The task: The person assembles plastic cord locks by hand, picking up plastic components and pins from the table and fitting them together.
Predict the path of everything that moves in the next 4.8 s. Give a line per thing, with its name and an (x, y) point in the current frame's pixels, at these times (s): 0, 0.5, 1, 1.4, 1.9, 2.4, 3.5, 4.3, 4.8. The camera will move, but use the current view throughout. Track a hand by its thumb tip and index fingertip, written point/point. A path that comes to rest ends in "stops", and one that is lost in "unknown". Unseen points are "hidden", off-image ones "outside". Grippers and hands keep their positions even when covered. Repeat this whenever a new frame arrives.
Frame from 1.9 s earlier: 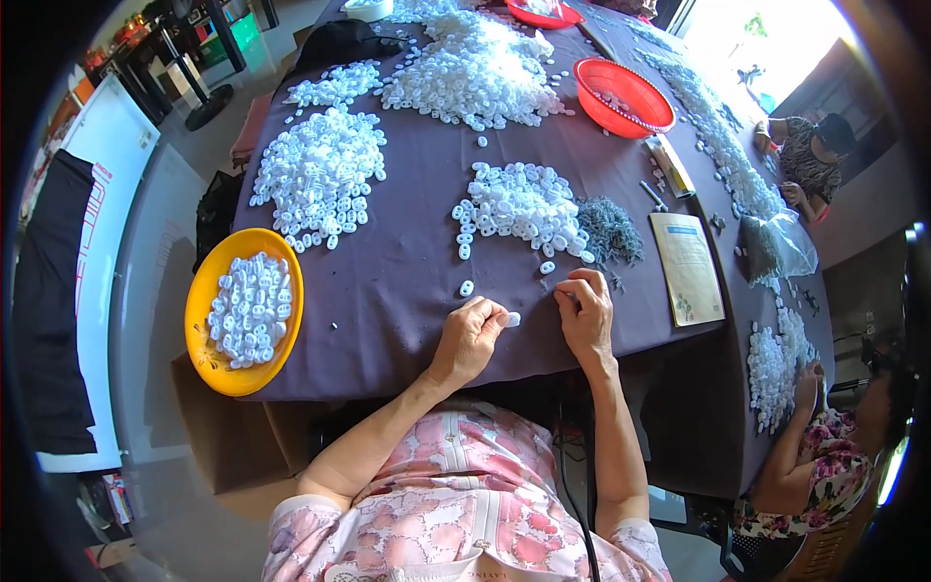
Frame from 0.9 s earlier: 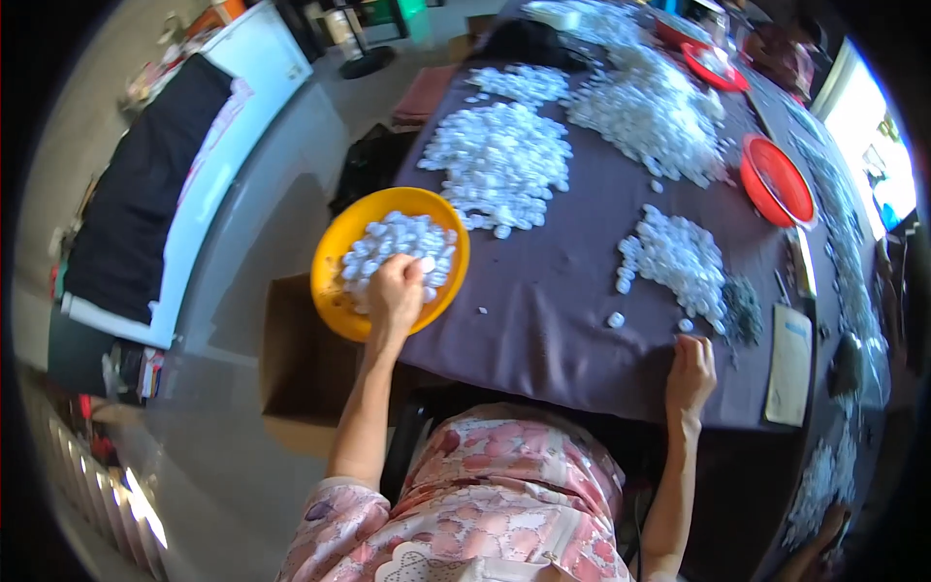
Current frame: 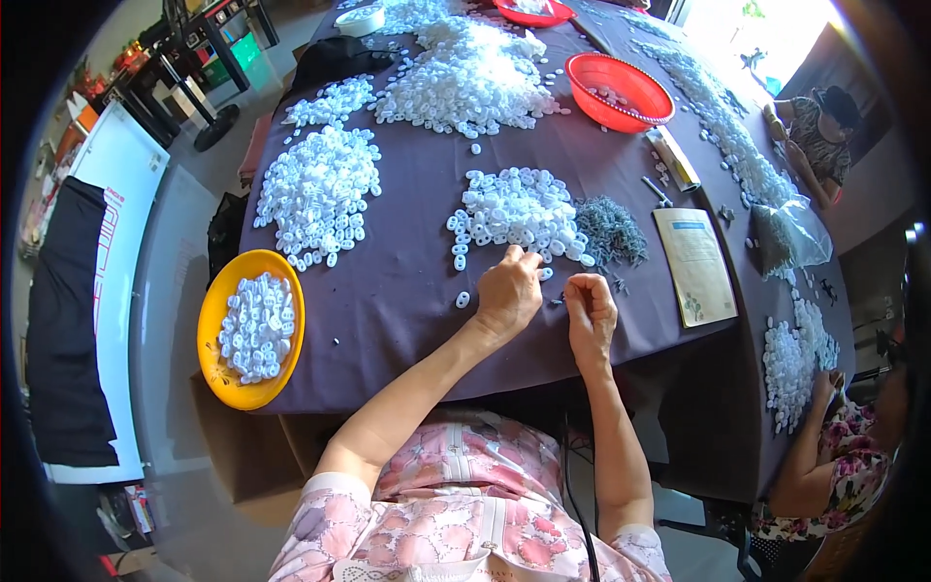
small grey pin: hidden hidden (525, 298) (518, 305) (505, 311) (504, 314) (504, 317) (448, 308) (456, 311)
left hand: (538, 271)/(534, 266) (534, 255)/(531, 251) (521, 294)/(523, 298) (515, 307)/(519, 307) (501, 309)/(506, 310) (500, 310)/(502, 309) (502, 314)/(505, 317) (440, 310)/(440, 313) (451, 311)/(450, 314)
right hand: (567, 286)/(570, 283) (561, 287)/(563, 286) (540, 299)/(542, 297) (524, 306)/(525, 302) (514, 316)/(515, 313) (513, 318)/(514, 316) (512, 319)/(513, 316) (471, 304)/(469, 292) (476, 307)/(477, 297)

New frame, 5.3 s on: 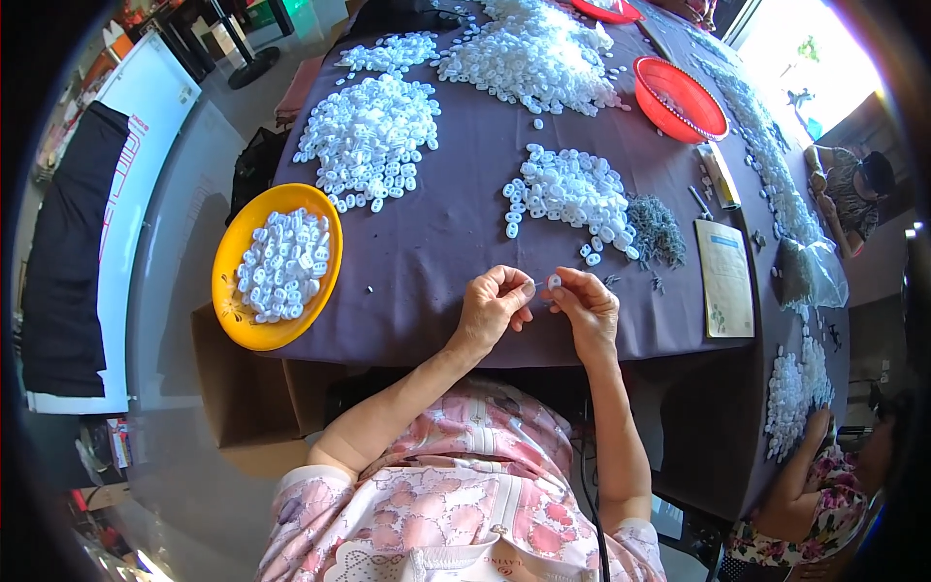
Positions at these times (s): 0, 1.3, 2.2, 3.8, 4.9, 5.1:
white oval cord lock body: (554, 282) (547, 297) hidden hidden (548, 308) (550, 306)
right hand: (554, 290)/(555, 271) (551, 302)/(546, 283) (549, 312)/(549, 305) (549, 302)/(546, 297) (552, 305)/(545, 302) (562, 300)/(553, 301)

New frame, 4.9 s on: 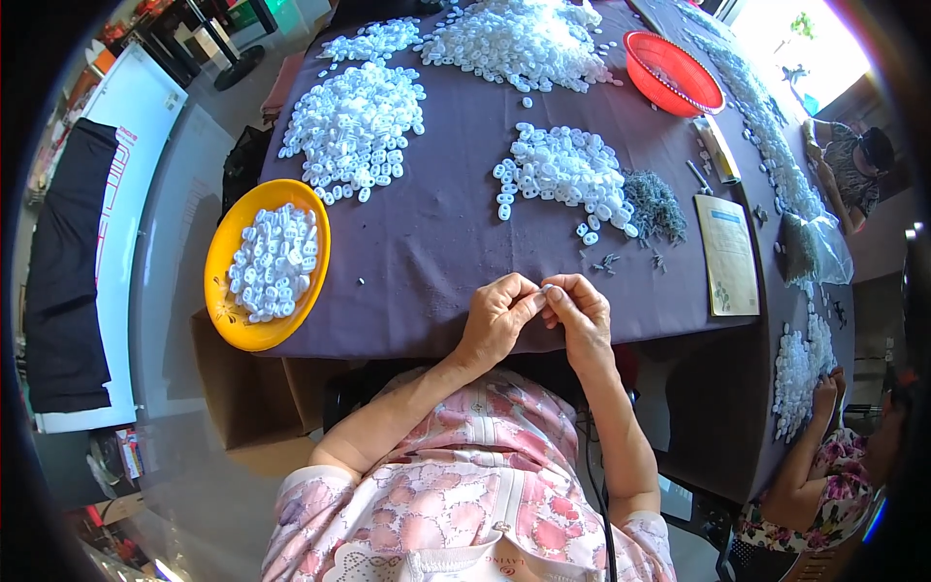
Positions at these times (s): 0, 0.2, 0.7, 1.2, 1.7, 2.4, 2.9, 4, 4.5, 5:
left hand: (541, 293)/(536, 301) (543, 292)/(539, 304) (533, 289)/(533, 298) (534, 290)/(534, 297) (534, 295)/(533, 301) (533, 297)/(533, 301) (535, 288)/(540, 290) (543, 291)/(547, 287) (538, 293)/(543, 283) (542, 297)/(539, 295)

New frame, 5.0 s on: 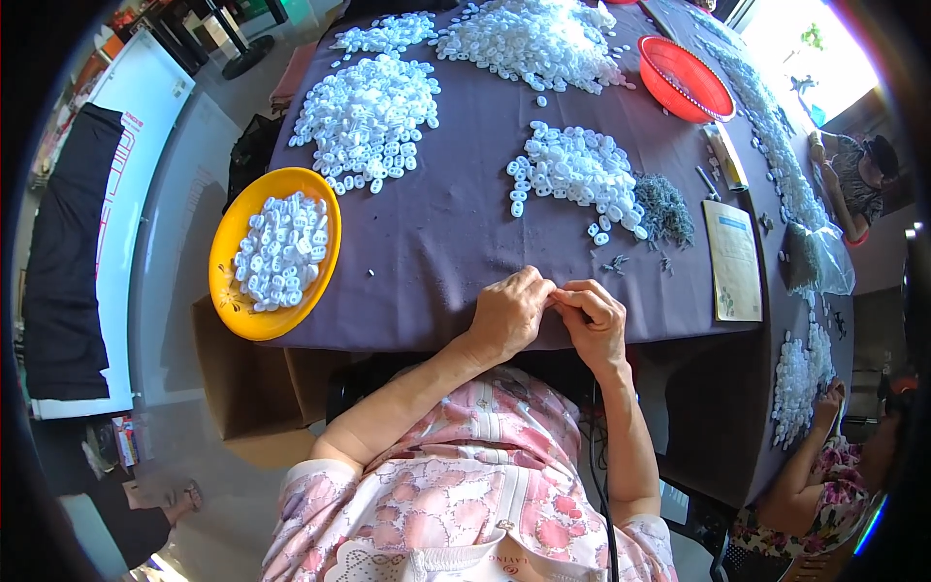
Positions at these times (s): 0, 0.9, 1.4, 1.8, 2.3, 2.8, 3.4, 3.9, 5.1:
right hand: (559, 304)/(560, 295) (557, 301)/(556, 292) (557, 300)/(556, 295) (561, 296)/(561, 287) (561, 290)/(560, 280) (565, 285)/(561, 278) (564, 287)/(558, 278) (566, 288)/(563, 276) (558, 293)/(556, 279)

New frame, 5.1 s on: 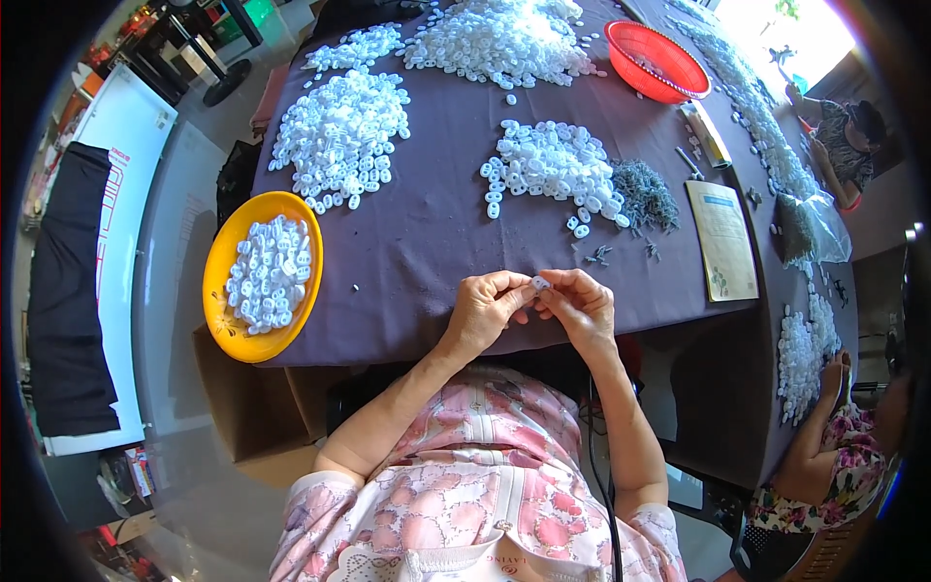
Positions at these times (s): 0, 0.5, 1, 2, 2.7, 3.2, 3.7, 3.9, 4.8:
white oval cord lock body: (540, 284) (541, 280) (541, 284) (555, 272) (523, 280) (524, 271) (528, 270) (512, 272) (542, 276)
left hand: (534, 287)/(537, 286) (529, 286)/(534, 288) (532, 294)/(536, 295) (525, 288)/(528, 291) (509, 281)/(512, 281) (501, 269)/(502, 266) (504, 266)/(505, 264) (500, 271)/(503, 268) (525, 281)/(528, 283)
right hand: (543, 290)/(539, 276) (546, 287)/(544, 275) (544, 288)/(545, 281) (554, 279)/(555, 264) (528, 283)/(525, 269) (527, 276)/(526, 264) (527, 277)/(530, 268) (521, 278)/(521, 269) (548, 281)/(546, 267)

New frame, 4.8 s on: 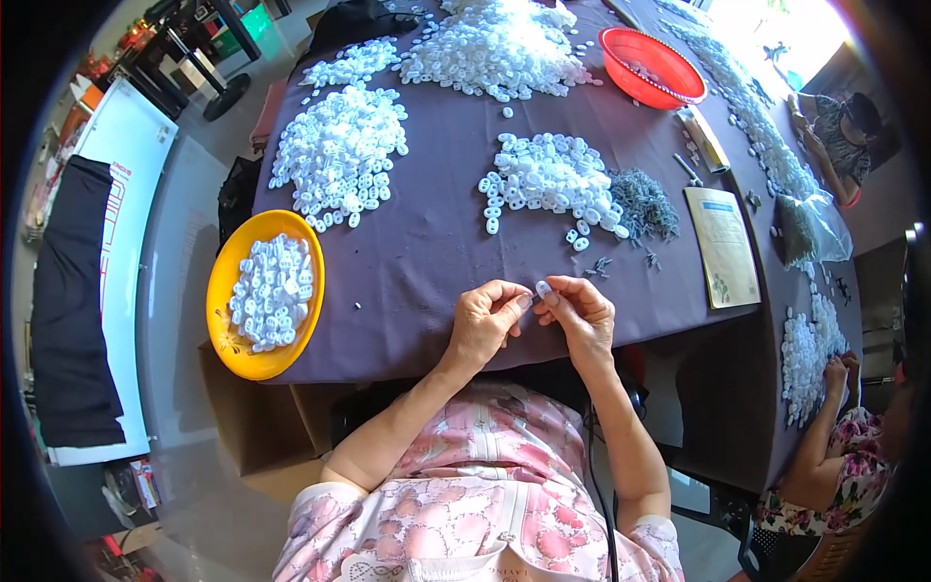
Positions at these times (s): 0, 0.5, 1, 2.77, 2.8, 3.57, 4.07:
white oval cord lock body: (543, 290) (541, 290) (534, 294) hidden hidden hidden (534, 307)
right hand: (548, 294)/(546, 281) (545, 297)/(542, 284) (539, 301)/(538, 287) (539, 305)/(540, 300) (539, 306)/(540, 301) (537, 310)/(537, 296) (531, 317)/(534, 292)

